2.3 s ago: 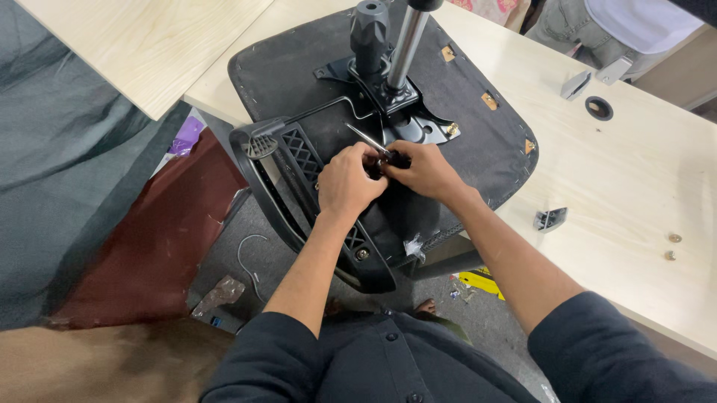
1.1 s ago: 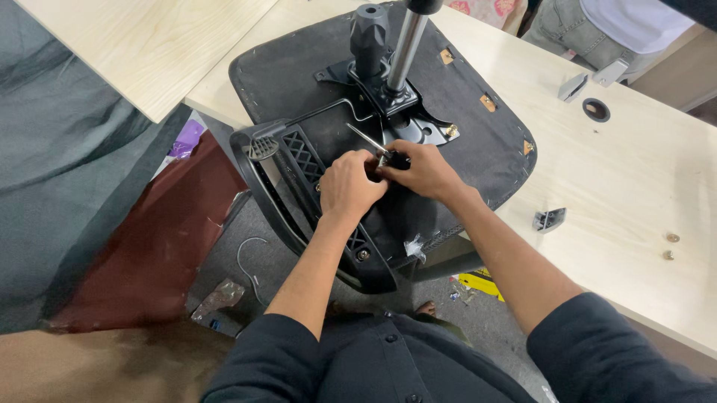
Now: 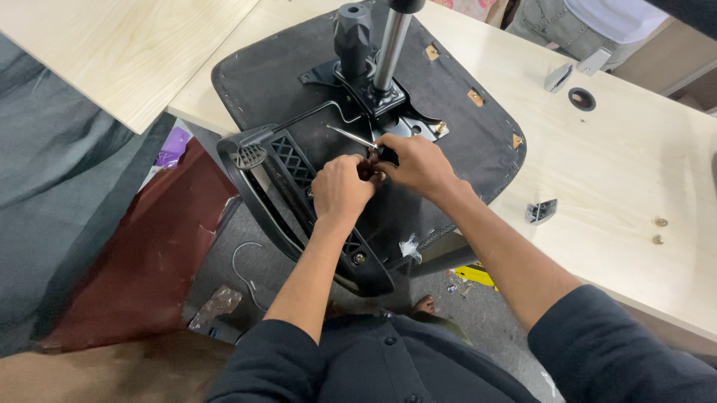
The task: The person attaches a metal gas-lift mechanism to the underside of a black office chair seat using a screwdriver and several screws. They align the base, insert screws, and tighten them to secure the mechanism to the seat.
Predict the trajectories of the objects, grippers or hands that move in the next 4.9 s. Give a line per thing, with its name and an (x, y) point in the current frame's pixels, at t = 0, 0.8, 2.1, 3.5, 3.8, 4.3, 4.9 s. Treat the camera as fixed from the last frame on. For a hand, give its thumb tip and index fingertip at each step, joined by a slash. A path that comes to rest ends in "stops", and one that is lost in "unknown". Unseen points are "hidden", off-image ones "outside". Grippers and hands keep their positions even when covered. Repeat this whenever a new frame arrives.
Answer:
black-handled screwdriver: (375, 148) (378, 142) (572, 186) (652, 199) (609, 179) (444, 174) (269, 94)
brass screw: (373, 168) (371, 166) (356, 157) stops
brass screw: (661, 222) (661, 222) (661, 222) (635, 210) (586, 192) (424, 186) hidden
brass screw: (658, 240) (658, 240) (658, 240) (615, 213) hidden hidden hidden
left hand: (381, 176)/(367, 173) (379, 177)/(361, 165) (547, 203)/(540, 198) (612, 214)/(605, 210) (559, 182)/(559, 185) (408, 166)/(410, 182) (231, 86)/(239, 112)
right hand: (382, 165)/(380, 147) (375, 166)/(384, 151) (557, 190)/(563, 189) (637, 207)/(633, 208) (589, 188)/(588, 187) (427, 188)/(427, 184) (262, 117)/(270, 112)

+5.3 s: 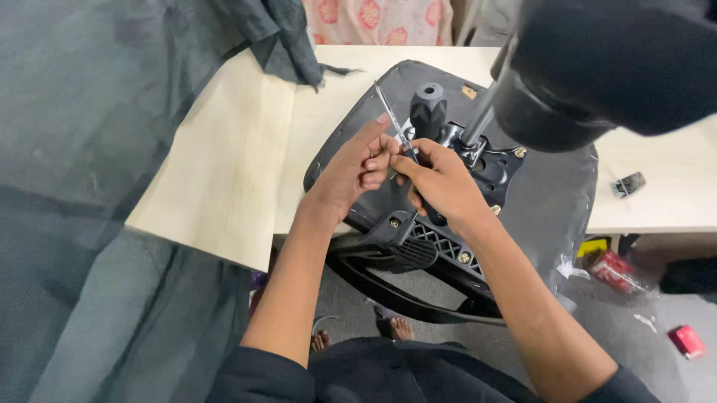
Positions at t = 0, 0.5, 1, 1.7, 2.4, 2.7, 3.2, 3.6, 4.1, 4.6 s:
black-handled screwdriver: (409, 150) (423, 112) (444, 121) (408, 139) (375, 124) (371, 135) (374, 138) (367, 137) (356, 135) (353, 136)
brass screw: hidden hidden hidden (385, 136) (351, 119) (350, 132) (353, 137) (348, 138) stops
left hand: (383, 119)/(389, 155) (422, 58)/(408, 128) (461, 81)/(452, 135) (352, 152)/(354, 155) (365, 134)/(356, 134) (366, 137)/(356, 135) (355, 136)/(358, 133) (348, 153)/(355, 134) (348, 150)/(352, 141) (347, 149)/(350, 141)
right hand: (394, 158)/(396, 165) (410, 117)/(412, 125) (433, 123)/(424, 135) (388, 146)/(390, 149) (360, 128)/(364, 132) (358, 141)/(361, 144) (363, 143)/(364, 149) (356, 145)/(365, 147) (350, 145)/(359, 140) (348, 146)/(356, 140)

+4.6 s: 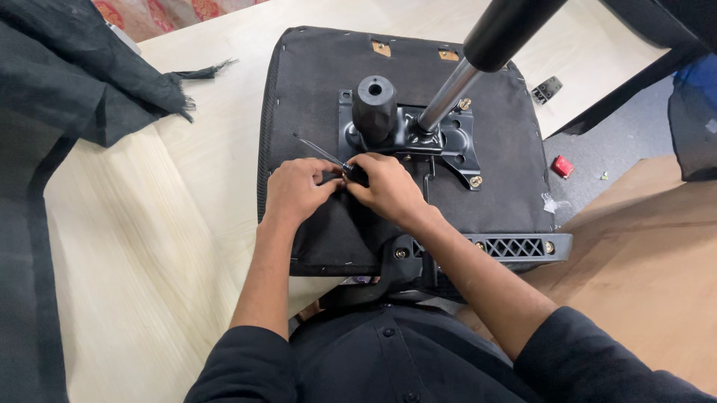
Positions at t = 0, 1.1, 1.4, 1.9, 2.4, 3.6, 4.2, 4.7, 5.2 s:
black-handled screwdriver: (345, 167) (345, 164) (345, 166) (365, 157) (417, 178) (396, 125) (393, 33) (357, 65) (349, 68)
brass screw: hidden hidden hidden hidden hidden (342, 116) (350, 90) (345, 91) (344, 94)
left hand: (341, 183)/(337, 170) (344, 194)/(336, 174) (345, 197)/(336, 175) (330, 178)/(330, 158) (330, 105)/(337, 91) (337, 102)/(338, 107) (339, 82)/(342, 85) (340, 87)/(346, 91) (343, 103)/(337, 89)
right hand: (348, 183)/(350, 169) (342, 182)/(350, 163) (345, 184)/(347, 163) (360, 178)/(369, 157) (418, 193)/(433, 171) (394, 141)/(401, 130) (384, 65)/(391, 53) (354, 89)/(352, 83) (351, 91)/(350, 81)

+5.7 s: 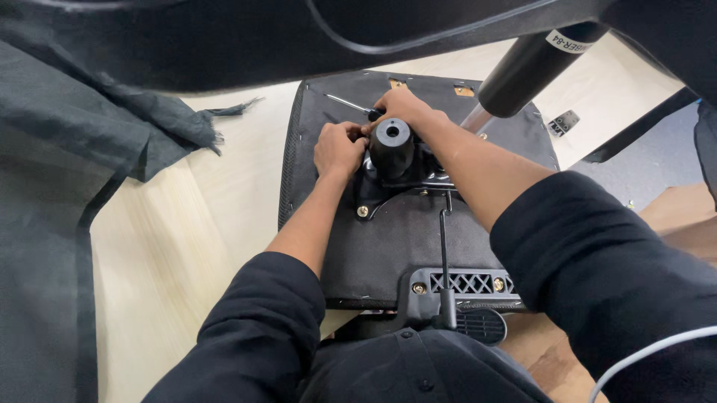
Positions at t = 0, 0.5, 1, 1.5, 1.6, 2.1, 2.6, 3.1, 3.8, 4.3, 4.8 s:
right hand: (366, 133)/(378, 123) (369, 136)/(376, 127) (369, 136)/(376, 130) (369, 137)/(380, 131) (369, 137)/(381, 131) (373, 135)/(382, 129) (377, 131)/(384, 128) stops

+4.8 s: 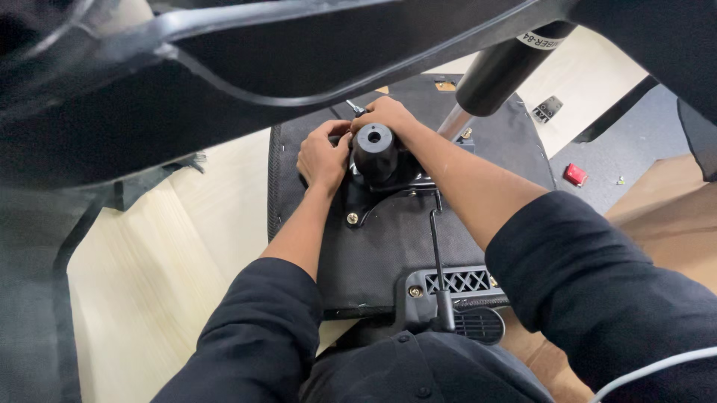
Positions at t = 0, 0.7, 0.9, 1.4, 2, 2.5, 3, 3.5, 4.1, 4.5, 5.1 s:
black-handled screwdriver: (358, 110) (373, 84) (374, 89) (426, 182) (479, 251) (511, 283) (593, 299) (628, 260) (626, 172) (604, 153) (601, 154)
brass screw: hidden hidden hidden hidden (501, 204) (501, 204) (501, 204) (501, 204) (501, 204) (514, 189) (518, 188)
left hand: (350, 134)/(348, 125) (350, 135)/(346, 129) (350, 134)/(346, 127) (345, 128)/(341, 126) (335, 139)/(321, 129) (365, 185)/(353, 177) (503, 251)/(496, 245) (516, 228)/(500, 216) (501, 217)/(474, 193) (520, 197)/(500, 184) (522, 189)/(509, 185)
right hand: (355, 128)/(360, 125) (374, 101)/(384, 99) (379, 102)/(376, 77) (436, 206)/(436, 167) (485, 280)/(490, 243) (533, 310)/(528, 275) (624, 326)/(612, 295) (655, 269)/(653, 242) (648, 159)/(649, 123) (617, 140)/(604, 102) (603, 149)/(590, 104)

